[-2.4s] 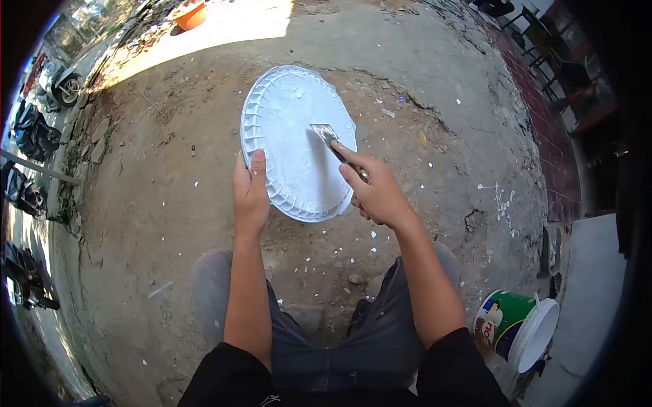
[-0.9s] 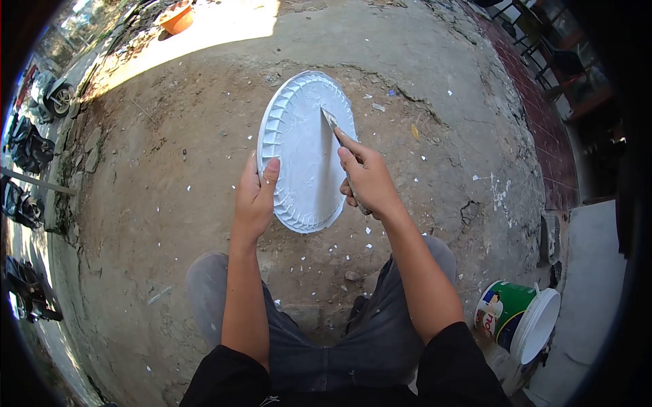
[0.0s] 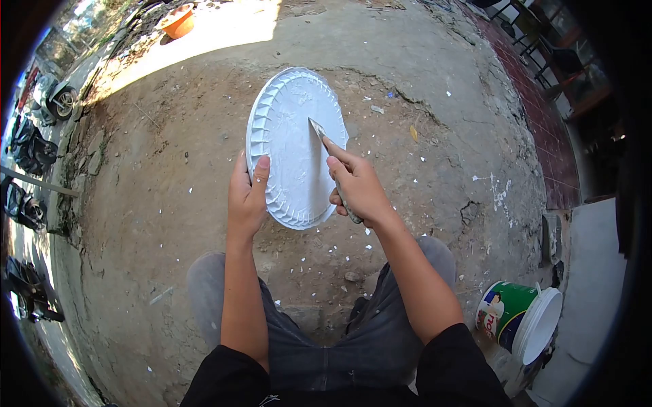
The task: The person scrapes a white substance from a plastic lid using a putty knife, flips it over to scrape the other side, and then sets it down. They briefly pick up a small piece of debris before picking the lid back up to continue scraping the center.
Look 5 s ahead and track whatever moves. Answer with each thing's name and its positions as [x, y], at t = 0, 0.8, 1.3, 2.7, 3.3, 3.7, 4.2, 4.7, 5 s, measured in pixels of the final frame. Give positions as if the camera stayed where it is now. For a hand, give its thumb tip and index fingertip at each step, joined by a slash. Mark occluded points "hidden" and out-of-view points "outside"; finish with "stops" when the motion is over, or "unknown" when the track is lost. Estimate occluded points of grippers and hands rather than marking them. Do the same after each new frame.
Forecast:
white plastic bucket lid: [296, 148] [299, 149] [311, 157] [302, 161] [302, 171] [300, 165] [303, 175] [304, 163] [298, 159]
metal putty knife: [332, 161] [331, 162] [344, 157] [334, 155] [331, 157] [335, 153] [341, 144] [322, 154] [321, 165]
left hand: [266, 157]/[271, 145] [273, 156]/[275, 146] [288, 162]/[291, 154] [271, 162]/[275, 155] [278, 165]/[281, 158] [270, 164]/[274, 157] [267, 167]/[274, 156] [272, 164]/[277, 150] [273, 166]/[274, 151]
right hand: [332, 159]/[327, 143] [332, 160]/[323, 145] [346, 153]/[339, 139] [333, 156]/[325, 139] [329, 158]/[322, 142] [334, 154]/[327, 139] [340, 150]/[335, 132] [323, 165]/[315, 145] [321, 168]/[311, 149]

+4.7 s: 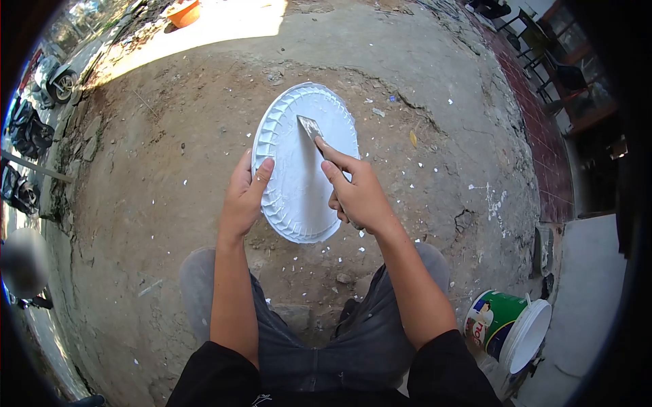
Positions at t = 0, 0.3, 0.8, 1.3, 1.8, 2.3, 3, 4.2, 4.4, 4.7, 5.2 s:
white plastic bucket lid: [306, 163] [300, 158] [312, 159] [244, 115] [251, 110] [276, 107] [239, 101] [269, 116] [244, 115] [266, 117] [267, 115]
metal putty knife: [325, 155] [323, 165] [348, 144] [325, 158] [306, 163] [323, 148] [317, 160] [316, 146] [309, 153] [320, 141] [317, 147]
left hand: [273, 162]/[278, 147] [274, 163]/[276, 148] [281, 165]/[284, 150] [205, 145]/[209, 129] [227, 146]/[226, 130] [238, 146]/[238, 122] [208, 144]/[202, 124] [217, 147]/[217, 128] [201, 145]/[201, 128] [221, 146]/[220, 126] [232, 143]/[228, 124]
right hand: [326, 166]/[318, 145] [323, 169]/[314, 148] [346, 145]/[339, 128] [333, 182]/[332, 143] [313, 181]/[304, 160] [327, 160]/[320, 137] [326, 172]/[312, 148] [321, 162]/[311, 142] [314, 170]/[303, 148] [322, 157]/[314, 136] [319, 163]/[314, 142]

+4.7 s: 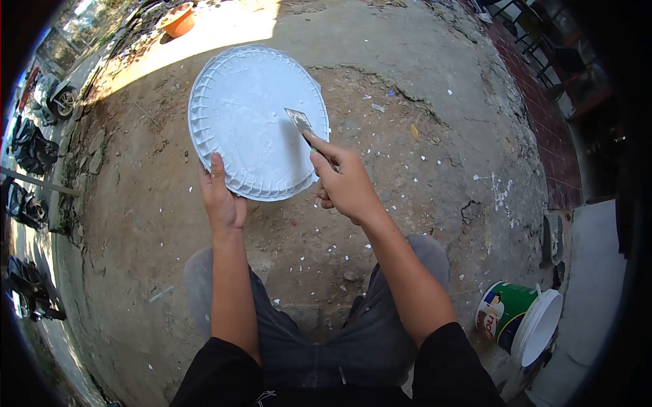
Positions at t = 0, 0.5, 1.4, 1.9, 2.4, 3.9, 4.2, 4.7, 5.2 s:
white plastic bucket lid: [259, 122] [260, 120] [252, 112] [266, 117] [267, 128] [250, 162] [264, 163] [260, 156] [286, 148]
metal putty knife: [312, 141] [310, 148] [314, 154] [313, 155] [308, 153] [298, 179] [301, 179] [296, 180] [393, 136]
left hand: [216, 153]/[216, 134] [226, 150]/[223, 132] [219, 147]/[217, 130] [211, 153]/[213, 134] [220, 158]/[222, 138] [180, 150]/[197, 141] [192, 154]/[210, 143] [213, 152]/[225, 142] [190, 150]/[213, 136]
right hand: [314, 157]/[306, 137] [313, 164]/[307, 143] [318, 168]/[310, 150] [317, 174]/[309, 151] [313, 175]/[304, 153] [316, 198]/[300, 178] [316, 203]/[300, 182] [301, 199]/[295, 177] [385, 128]/[377, 134]

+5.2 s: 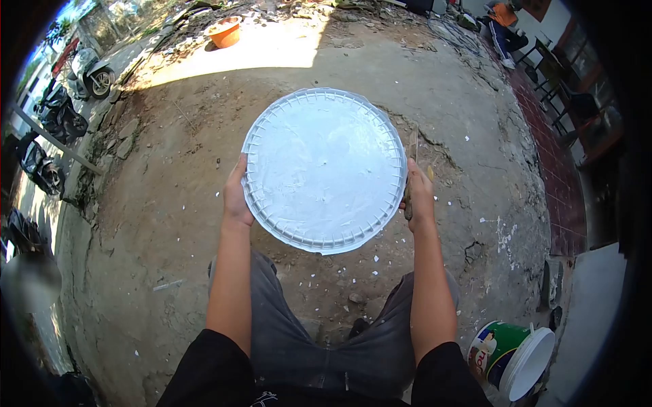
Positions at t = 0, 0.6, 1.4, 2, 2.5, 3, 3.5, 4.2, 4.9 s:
white plastic bucket lid: [324, 170] [327, 153] [290, 136] [353, 210] [356, 245] [354, 251] stops
metal putty knife: [412, 173] [406, 177] [377, 151] [467, 139] [417, 199] [348, 245] [349, 255] [377, 236] [383, 226]
left hand: [243, 155]/[263, 149] [284, 169]/[297, 154] [260, 171]/[270, 154] [290, 161]/[301, 152] [321, 184]/[331, 180] [319, 189]/[327, 188] [319, 190]/[325, 185] [317, 190]/[323, 188] [316, 193]/[319, 187]
right hand: [406, 165]/[399, 170] [397, 173]/[402, 171] [375, 179]/[388, 152] [502, 164]/[501, 156] [443, 185]/[426, 198] [312, 282]/[330, 267] [314, 299]/[329, 283] [334, 280]/[350, 259] [342, 264]/[363, 250]

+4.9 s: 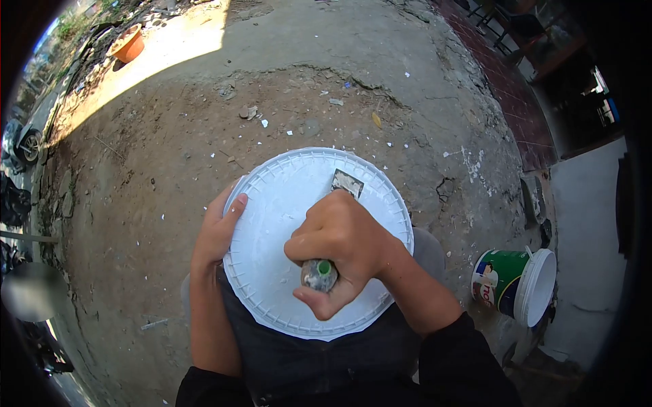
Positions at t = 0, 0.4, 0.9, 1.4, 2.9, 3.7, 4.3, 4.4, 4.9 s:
white plastic bucket lid: [318, 243] [319, 241] [315, 236] [311, 231] [314, 235] [314, 238] [311, 238] stops
metal putty knife: [335, 222] [331, 237] [355, 210] [332, 259] [354, 203] [355, 213] [355, 208] [328, 227] [310, 257]
right hand: [297, 287]/[317, 261] [295, 307]/[316, 281] [309, 269]/[335, 243] [293, 346]/[311, 315] [310, 233]/[326, 226] [307, 245]/[328, 237] [312, 247]/[326, 239] [299, 280]/[308, 265] [283, 328]/[292, 304]

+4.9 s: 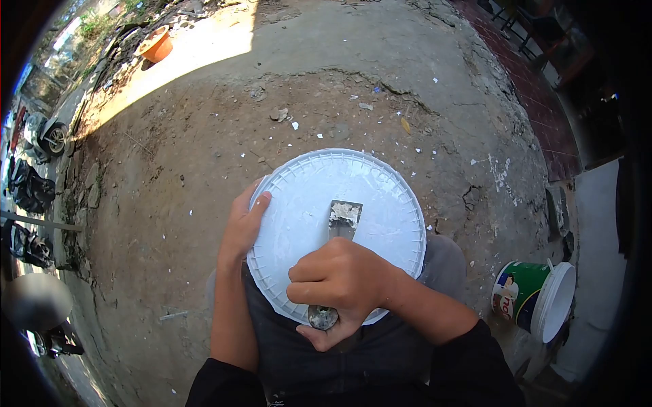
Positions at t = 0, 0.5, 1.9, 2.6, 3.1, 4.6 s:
white plastic bucket lid: [335, 238] [315, 260] [327, 269] stops
metal putty knife: [336, 256] [337, 264] [330, 255] [337, 266] [333, 268] [330, 276]
left hand: [267, 192]/[270, 181] [269, 201]/[275, 190] [291, 205]/[296, 198] [288, 206]/[295, 199] [289, 206]/[295, 198] [283, 211]/[288, 200]
right hand: [304, 324]/[315, 301] [299, 333]/[314, 312] [296, 298]/[313, 291] [300, 303]/[316, 298] [303, 313]/[314, 307] [303, 319]/[317, 312]

